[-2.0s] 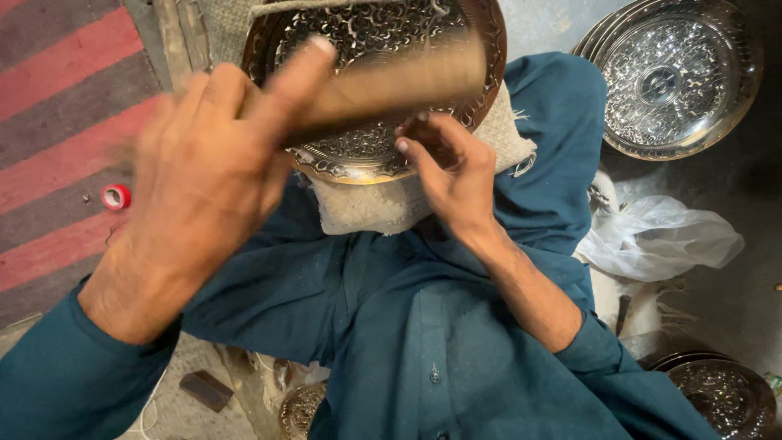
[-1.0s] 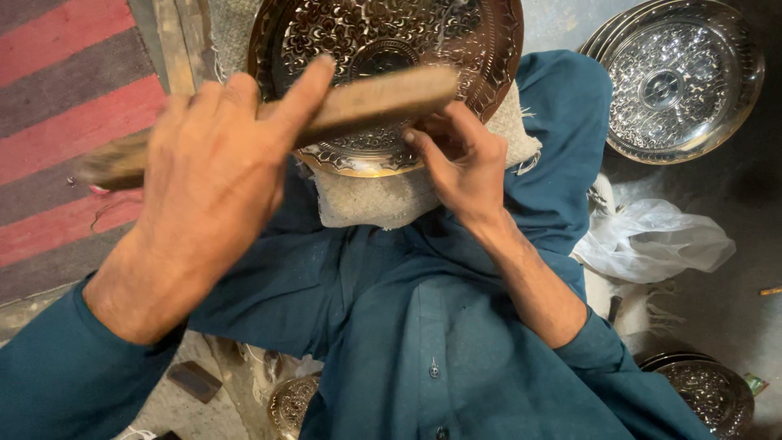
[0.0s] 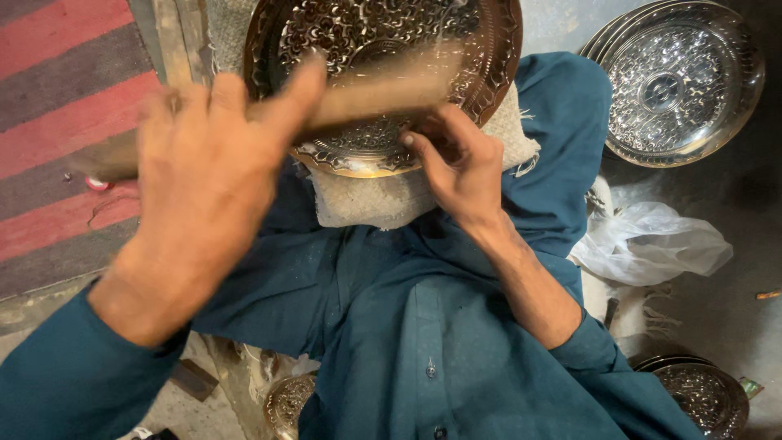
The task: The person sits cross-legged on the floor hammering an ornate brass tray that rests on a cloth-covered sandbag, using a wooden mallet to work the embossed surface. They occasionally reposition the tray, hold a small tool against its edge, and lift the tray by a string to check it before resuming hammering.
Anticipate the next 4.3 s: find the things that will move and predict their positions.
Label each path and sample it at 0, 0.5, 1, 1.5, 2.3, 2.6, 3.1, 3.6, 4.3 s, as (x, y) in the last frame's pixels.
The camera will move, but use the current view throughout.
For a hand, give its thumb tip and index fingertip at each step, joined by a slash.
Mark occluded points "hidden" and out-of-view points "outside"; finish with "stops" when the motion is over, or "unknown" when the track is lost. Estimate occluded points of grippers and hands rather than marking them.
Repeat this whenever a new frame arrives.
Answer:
wooden mallet stick: (275, 120) (282, 113) (253, 126) (309, 110) (265, 132) (275, 124) (287, 118) (290, 119) (298, 122)
small metal chisel: (418, 125) (420, 117) (431, 112) (425, 118) (422, 124) (423, 123) (431, 115) stops
left hand: (266, 133)/(313, 55) (262, 137)/(298, 52) (256, 147)/(293, 60) (290, 163)/(296, 60) (276, 146)/(311, 64) (270, 142)/(308, 62) (267, 142)/(301, 55) (271, 149)/(301, 63) (283, 152)/(318, 67)
right hand: (401, 124)/(409, 91) (412, 133)/(425, 100) (416, 127)/(427, 95) (407, 120)/(420, 83) (403, 120)/(418, 82) (406, 121)/(418, 85) (417, 119)/(430, 83) (423, 120)/(433, 87) (415, 120)/(430, 88)

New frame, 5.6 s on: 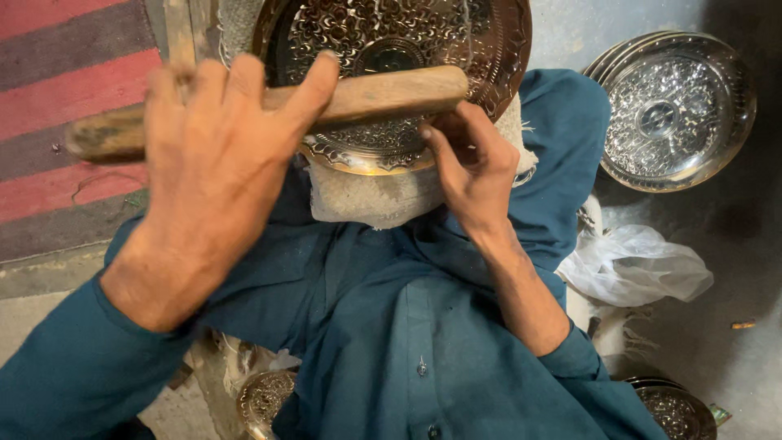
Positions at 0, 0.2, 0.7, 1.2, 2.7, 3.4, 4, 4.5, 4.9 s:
wooden mallet stick: (271, 112) (278, 122) (305, 131) (294, 132) (324, 109) (302, 126) (324, 107) (277, 123) (319, 96)
small metal chisel: (436, 120) hidden hidden hidden (447, 108) (444, 118) (447, 109) stops
left hand: (279, 111)/(330, 42) (270, 119)/(324, 54) (309, 157)/(332, 58) (286, 141)/(333, 58) (301, 163)/(314, 58) (293, 150)/(323, 71) (279, 133)/(316, 62) (277, 125)/(319, 48) (295, 155)/(290, 59)
right hand: (428, 121)/(439, 101) (429, 122)/(442, 97) (430, 123)/(443, 93) (432, 124)/(442, 100) (443, 121)/(451, 91) (438, 123)/(448, 102) (440, 122)/(451, 102) (443, 122)/(453, 101) (447, 119)/(456, 86)

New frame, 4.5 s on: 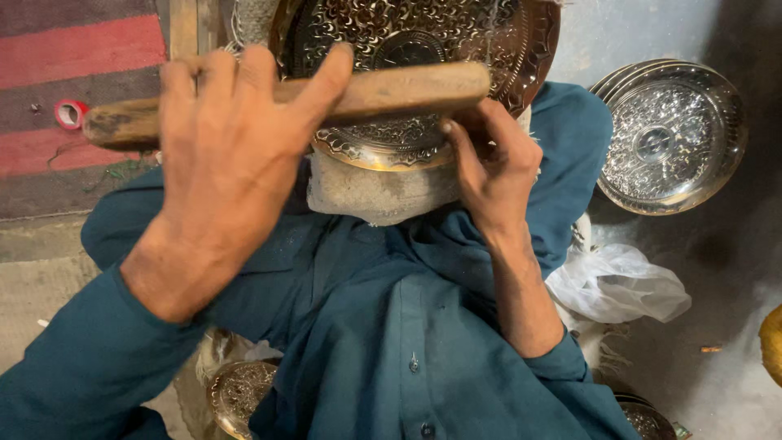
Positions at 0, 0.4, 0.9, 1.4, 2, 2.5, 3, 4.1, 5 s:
wooden mallet stick: (288, 105) (335, 82) (314, 119) (308, 118) (324, 98) (329, 107) (329, 117) (304, 112) (301, 115)
small metal chisel: (460, 109) (462, 108) hidden hidden (468, 105) (475, 104) hidden hidden (480, 99)
left hand: (288, 107)/(343, 32) (302, 141)/(312, 40) (301, 135)/(346, 50) (295, 122)/(344, 41) (294, 130)/(336, 41) (295, 151)/(320, 63) (319, 143)/(349, 53) (293, 122)/(337, 48) (293, 128)/(326, 48)
right hand: (452, 124)/(465, 104) (456, 122)/(469, 90) (453, 122)/(467, 97) (454, 121)/(468, 95) (458, 119)/(473, 92) (464, 117)/(478, 88) (461, 116)/(475, 90) (458, 118)/(471, 95) (463, 115)/(472, 84)

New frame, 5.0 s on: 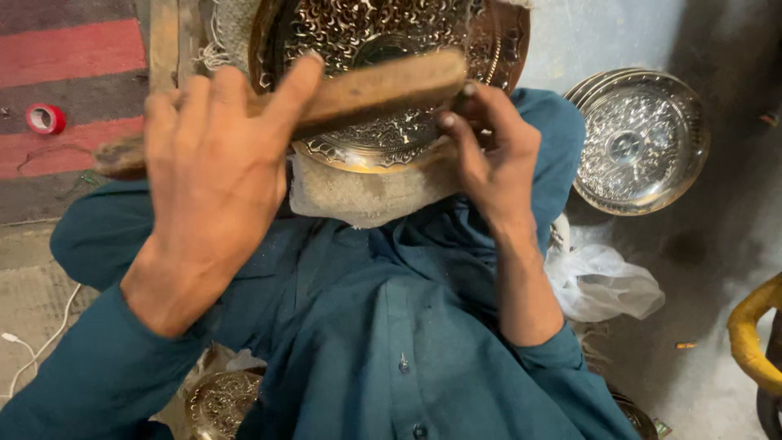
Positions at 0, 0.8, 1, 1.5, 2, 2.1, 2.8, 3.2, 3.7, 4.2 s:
wooden mallet stick: (283, 115) (308, 115) (309, 111) (295, 122) (312, 106) (304, 105) (328, 113) (326, 113) (310, 127) (329, 110)
left hand: (275, 128)/(308, 49) (295, 145)/(324, 53) (284, 139)/(317, 57) (278, 129)/(319, 54) (284, 134)/(317, 51) (279, 121)/(324, 49) (301, 157)/(325, 65) (303, 148)/(324, 62) (294, 133)/(333, 61) (293, 133)/(336, 58)

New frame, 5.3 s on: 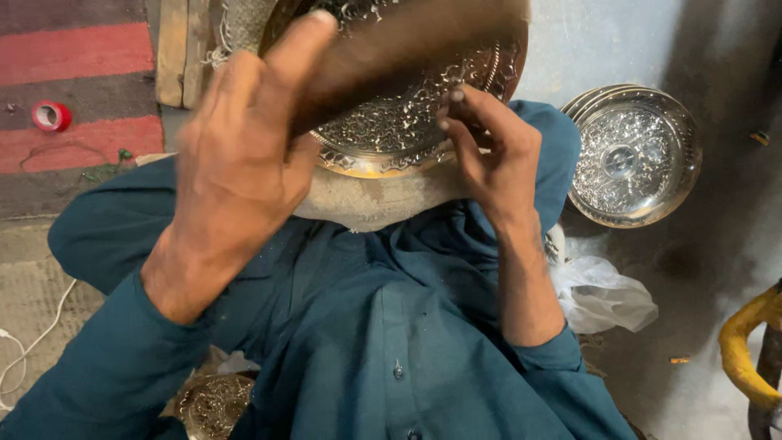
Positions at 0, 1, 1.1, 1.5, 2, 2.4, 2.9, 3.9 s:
wooden mallet stick: (336, 79) (293, 289) (293, 289) (293, 289) (303, 284) (295, 295) (299, 121) (303, 85)
small metal chisel: (452, 108) (560, 89) (556, 82) (541, 101) (445, 145) (437, 136) (429, 130) (426, 127)
left hand: (286, 115)/(340, 34) (273, 180)/(261, 152) (290, 141)/(267, 109) (267, 66)/(262, 24) (314, 290)/(308, 268) (295, 297)/(311, 281) (276, 172)/(282, 107) (261, 97)/(339, 41)
right hand: (449, 122)/(456, 93) (536, 105)/(555, 76) (533, 99)/(553, 67) (528, 113)/(548, 85) (431, 155)/(444, 134) (421, 143)/(434, 119) (412, 134)/(432, 103) (412, 139)/(431, 112)

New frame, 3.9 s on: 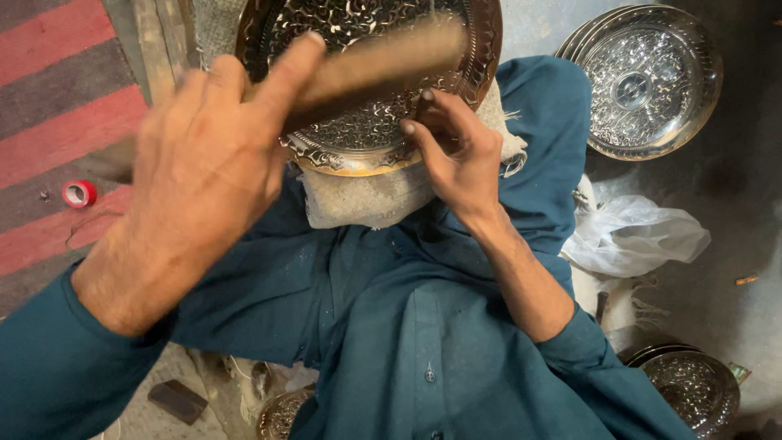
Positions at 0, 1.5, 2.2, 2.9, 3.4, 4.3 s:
wooden mallet stick: (287, 100) (308, 68) (301, 81) (268, 124) (296, 98) (319, 82)
left hand: (254, 124)/(312, 47) (268, 112)/(314, 31) (282, 143)/(291, 36) (265, 128)/(309, 47) (261, 119)/(307, 42) (263, 109)/(314, 30)

